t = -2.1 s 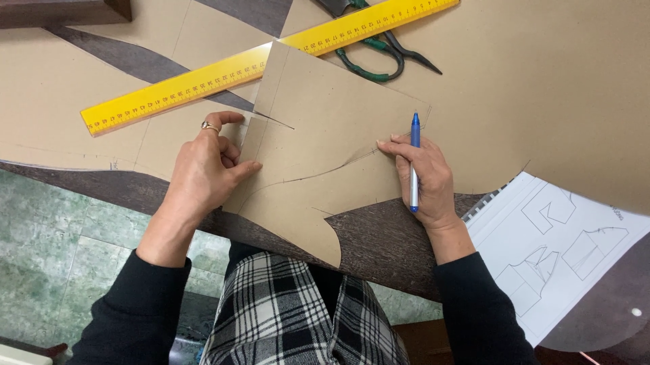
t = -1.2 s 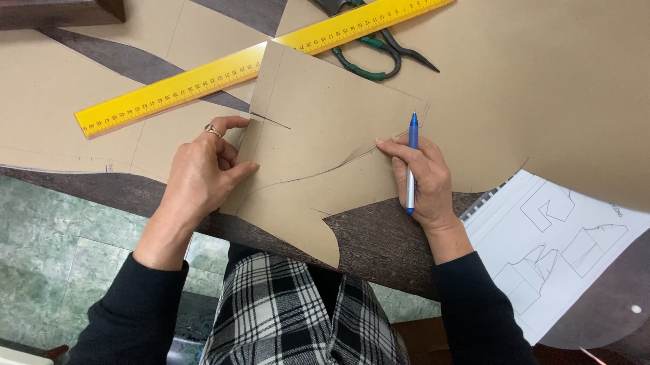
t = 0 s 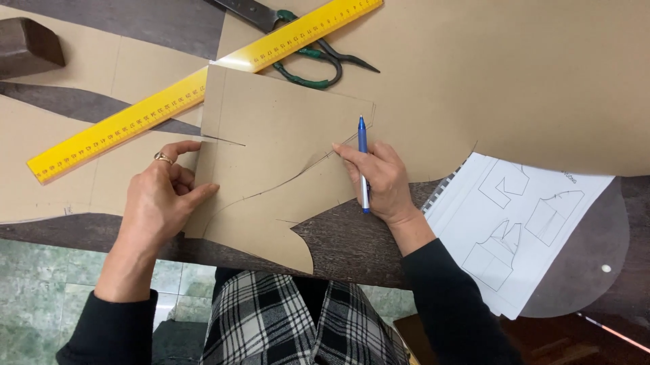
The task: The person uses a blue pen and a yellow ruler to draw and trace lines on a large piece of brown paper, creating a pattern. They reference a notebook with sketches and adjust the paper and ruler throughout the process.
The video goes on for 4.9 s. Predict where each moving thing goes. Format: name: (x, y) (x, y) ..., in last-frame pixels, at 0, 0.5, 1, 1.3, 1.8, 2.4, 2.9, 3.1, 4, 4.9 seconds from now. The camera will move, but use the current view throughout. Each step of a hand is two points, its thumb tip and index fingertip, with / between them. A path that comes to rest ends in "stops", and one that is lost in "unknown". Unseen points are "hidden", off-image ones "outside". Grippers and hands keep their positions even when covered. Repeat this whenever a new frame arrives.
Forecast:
blue and silver pen: (364, 164) (380, 158) (378, 153) (378, 154) (378, 154) (378, 155) (379, 155) (379, 154) (380, 154) (385, 150)
right hand: (348, 158)/(338, 152) (364, 147)/(358, 142) (362, 143)/(356, 141) (361, 144)/(356, 142) (361, 144)/(357, 141) (361, 145)/(355, 141) (362, 143)/(355, 141) (362, 144)/(357, 142) (368, 142)/(364, 134) (372, 141)/(370, 132)

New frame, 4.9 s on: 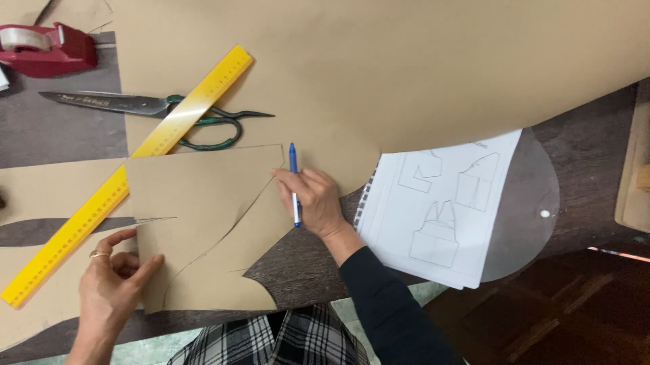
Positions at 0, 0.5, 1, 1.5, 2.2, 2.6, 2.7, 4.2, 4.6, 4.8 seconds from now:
blue and silver pen: (295, 185) (290, 189) (272, 208) stops
left hand: (157, 258)/(137, 237) (161, 260)/(140, 236) (160, 260)/(141, 237) (159, 260)/(141, 237) (160, 263)/(141, 238) (160, 263)/(141, 238) (160, 264)/(140, 238) (161, 266)/(141, 238) (169, 259)/(216, 230) (172, 263)/(223, 231)
right hand: (280, 181)/(274, 174) (276, 186)/(265, 181) (258, 205)/(246, 203) stops

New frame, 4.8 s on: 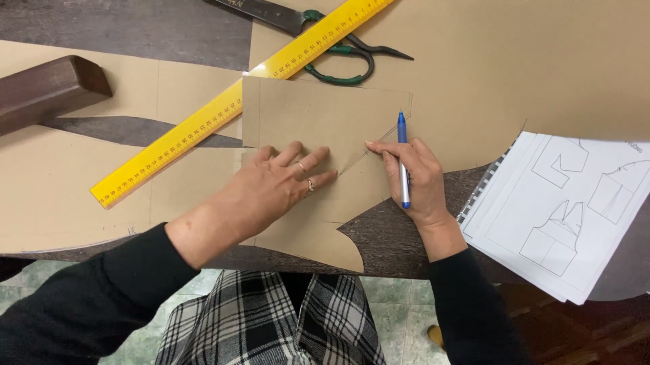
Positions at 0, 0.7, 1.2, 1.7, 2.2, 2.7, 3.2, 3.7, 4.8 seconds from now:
blue and silver pen: (403, 159) (414, 157) (412, 183) (407, 179) (400, 180) (391, 184) (390, 183) (379, 185) (319, 226)
left hand: (269, 196)/(326, 175) (297, 163)/(347, 155) (295, 161)/(348, 156) (297, 160)/(350, 154) (301, 159)/(351, 154) (298, 159)/(352, 155) (297, 160)/(352, 155) (297, 162)/(355, 155) (305, 160)/(354, 154)
right hand: (385, 149)/(373, 146) (398, 148)/(387, 140) (399, 169)/(392, 154) (394, 168)/(390, 156) (388, 170)/(385, 158) (379, 174)/(376, 162) (378, 174)/(374, 162) (369, 175)/(367, 163) (304, 219)/(301, 208)

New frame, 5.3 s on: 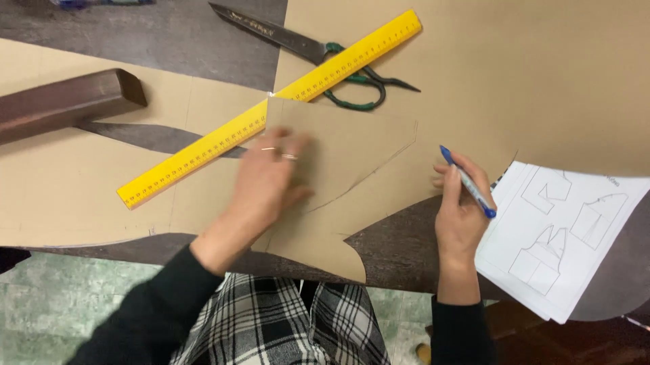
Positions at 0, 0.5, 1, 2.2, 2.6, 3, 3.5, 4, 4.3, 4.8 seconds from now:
blue and silver pen: (467, 181) (484, 165) (510, 148) (387, 197) (419, 170) (444, 151) (456, 141) stops
yellow ruler: (265, 113) (265, 113) (265, 113) (233, 133) (312, 230) (318, 221) (320, 222) stops
small brown paper pattern piece with slit: (321, 156) (321, 147) (272, 56) (269, 61) stops
left hand: (301, 191)/(305, 137) (273, 147)/(264, 138) (268, 142)/(238, 106) (334, 190)/(318, 205) (312, 239)/(305, 215) (330, 228)/(326, 218) (327, 229)/(327, 216) (328, 229)/(332, 213) stops
right hand: (452, 167)/(449, 155) (470, 153)/(464, 140) (496, 140)/(485, 128) (365, 229)/(363, 185) (406, 202)/(394, 180) (411, 182)/(412, 158) (417, 171)/(427, 142) stops

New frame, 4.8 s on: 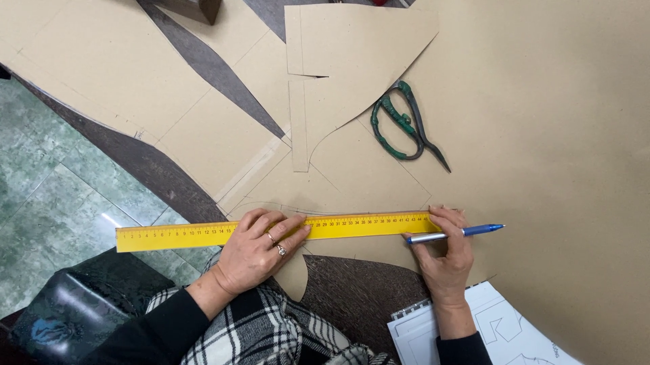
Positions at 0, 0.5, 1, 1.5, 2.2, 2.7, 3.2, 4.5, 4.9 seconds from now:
blue and silver pen: (455, 233) (456, 234) (457, 233) (456, 233) (456, 234) (457, 234) (457, 234) (490, 228) (471, 218)
left hand: (297, 237)/(309, 226) (295, 237)/(309, 227) (293, 236)/(309, 227) (292, 236)/(308, 226) (293, 239)/(309, 227) (293, 238)/(309, 227) (292, 238)/(309, 227) (362, 252)/(389, 229) (364, 253)/(391, 229)
right hand: (406, 233)/(430, 217) (406, 233)/(430, 217) (406, 235)/(431, 219) (406, 234)/(431, 219) (406, 235)/(431, 219) (405, 235)/(431, 220) (406, 235)/(431, 220) (476, 223)/(465, 200) (452, 215)/(437, 211)

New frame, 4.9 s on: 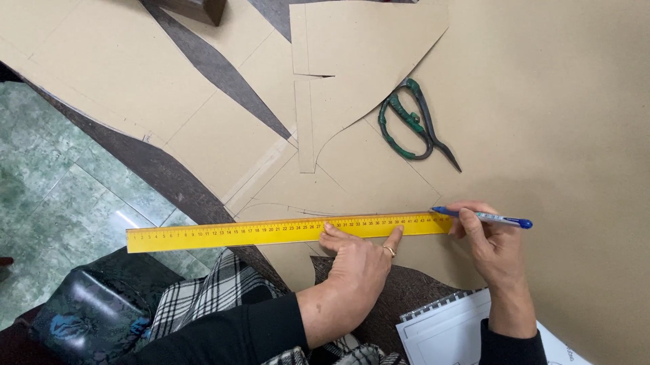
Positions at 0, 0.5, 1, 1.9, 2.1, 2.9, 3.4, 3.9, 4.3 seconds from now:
blue and silver pen: (481, 217) (473, 218) (433, 215) (411, 196) (399, 198) (377, 204) (436, 201) (457, 202) (499, 239)
left hand: (372, 251)/(399, 227) (374, 250)/(400, 227) (381, 252)/(400, 228) (376, 252)/(400, 228) (371, 251)/(388, 234) (366, 251)/(349, 232) (378, 253)/(401, 229) (377, 251)/(402, 228) (344, 252)/(356, 230)
right hand: (462, 213)/(447, 209) (456, 215)/(441, 211) (417, 217)/(404, 213) (390, 197)/(392, 221) (379, 198)/(376, 211) (357, 206)/(352, 214) (415, 203)/(407, 213) (437, 201)/(426, 213) (477, 226)/(466, 222)

